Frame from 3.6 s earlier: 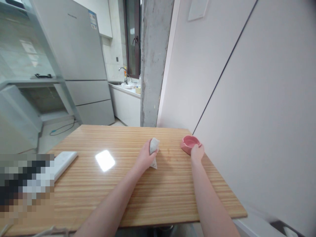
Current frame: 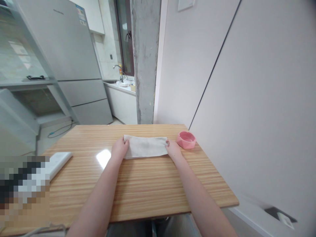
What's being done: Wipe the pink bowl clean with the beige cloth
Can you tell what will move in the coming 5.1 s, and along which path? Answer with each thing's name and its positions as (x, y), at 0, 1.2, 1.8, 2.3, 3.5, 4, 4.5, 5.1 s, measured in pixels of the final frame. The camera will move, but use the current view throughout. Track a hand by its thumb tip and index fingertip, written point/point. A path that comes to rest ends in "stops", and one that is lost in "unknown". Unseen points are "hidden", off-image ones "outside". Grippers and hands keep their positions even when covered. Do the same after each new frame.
beige cloth: (146, 147) (146, 147) (144, 146) (147, 146) (200, 166) stops
left hand: (128, 141)/(127, 142) (130, 149)/(128, 138) (150, 151)/(157, 145) (157, 150)/(157, 147) unknown
right hand: (167, 145)/(166, 142) (157, 146)/(162, 139) (151, 154)/(151, 142) (157, 141)/(155, 136) (148, 154)/(140, 147) (149, 153)/(143, 148) (154, 146)/(153, 136) (178, 141)/(180, 138)

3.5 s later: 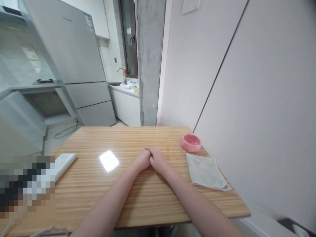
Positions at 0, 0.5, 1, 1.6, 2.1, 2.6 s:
pink bowl: (192, 143) (192, 143) (192, 143) (191, 142) (188, 140) (160, 142)
right hand: (152, 157)/(144, 150) (153, 157)/(146, 151) (158, 149)/(157, 139) (183, 144)/(185, 141) (182, 142)/(182, 142) (157, 151)/(156, 146)

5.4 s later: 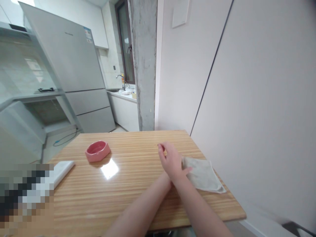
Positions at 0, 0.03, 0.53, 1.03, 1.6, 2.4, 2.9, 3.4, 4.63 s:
pink bowl: (98, 151) (98, 151) (98, 151) (98, 151) (98, 151) (98, 151) (99, 149) (149, 150) (149, 154)
beige cloth: (202, 175) (203, 175) (153, 166) (83, 180) (73, 181) (73, 181) (73, 181) (73, 181) (88, 183)
right hand: (160, 147)/(158, 147) (160, 147)/(157, 148) (158, 149)/(155, 151) (154, 150)/(152, 154) (153, 159)/(148, 149) (152, 158)/(148, 158) (152, 157)/(148, 157) (156, 147)/(156, 142) (155, 150)/(154, 146)

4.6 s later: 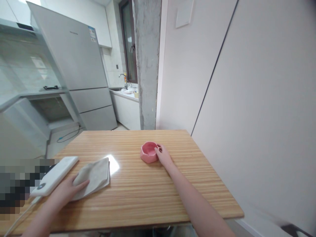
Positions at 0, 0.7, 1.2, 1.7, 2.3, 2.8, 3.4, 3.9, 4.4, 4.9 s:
pink bowl: (150, 152) (154, 154) (156, 151) (157, 146) (160, 146) stops
beige cloth: (92, 178) (149, 150) (152, 151) (151, 145) (156, 146) (153, 148) (155, 147) (154, 149) (154, 149) (152, 146)
left hand: (91, 175)/(85, 174) (150, 156)/(152, 157) (154, 160)/(155, 163) (160, 155)/(160, 157) (159, 155)/(162, 155) (158, 158)/(161, 154) (162, 161)/(161, 157) (162, 161)/(162, 159) (161, 160)/(160, 159) (158, 159)/(159, 158)
right hand: (155, 148)/(155, 144) (156, 148)/(154, 147) (157, 146)/(155, 145) (160, 144)/(162, 140) (162, 144)/(164, 140) (159, 145)/(164, 139) (160, 142)/(162, 139) (160, 143)/(160, 141) (158, 145)/(161, 140) (159, 144)/(162, 137)

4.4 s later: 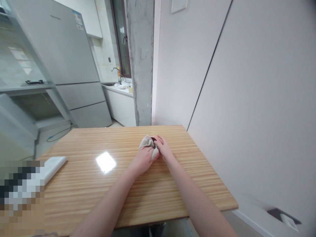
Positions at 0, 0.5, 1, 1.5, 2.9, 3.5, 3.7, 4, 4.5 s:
left hand: (156, 157)/(156, 155) (154, 156)/(155, 154) (153, 149)/(153, 152) (152, 154)/(157, 152) (152, 155)/(157, 152) (151, 156)/(156, 154) (151, 154)/(154, 151) (152, 156)/(156, 149) (151, 157)/(156, 150)

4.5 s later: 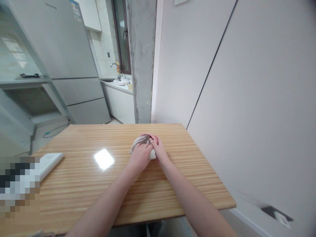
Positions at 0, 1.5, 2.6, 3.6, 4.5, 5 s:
pink bowl: (150, 140) (152, 140) (153, 141) (152, 145) (154, 142) (158, 143)
beige cloth: (143, 144) (144, 143) (145, 143) (140, 136) (147, 139) (151, 139)
left hand: (150, 155)/(155, 148) (151, 153)/(154, 152) (152, 153)/(154, 153) (132, 135)/(134, 133) (149, 148)/(152, 141) (151, 151)/(155, 146)
right hand: (151, 139)/(152, 136) (153, 141)/(155, 134) (154, 141)/(156, 134) (156, 138)/(156, 134) (156, 137)/(156, 134) (160, 133)/(154, 131)

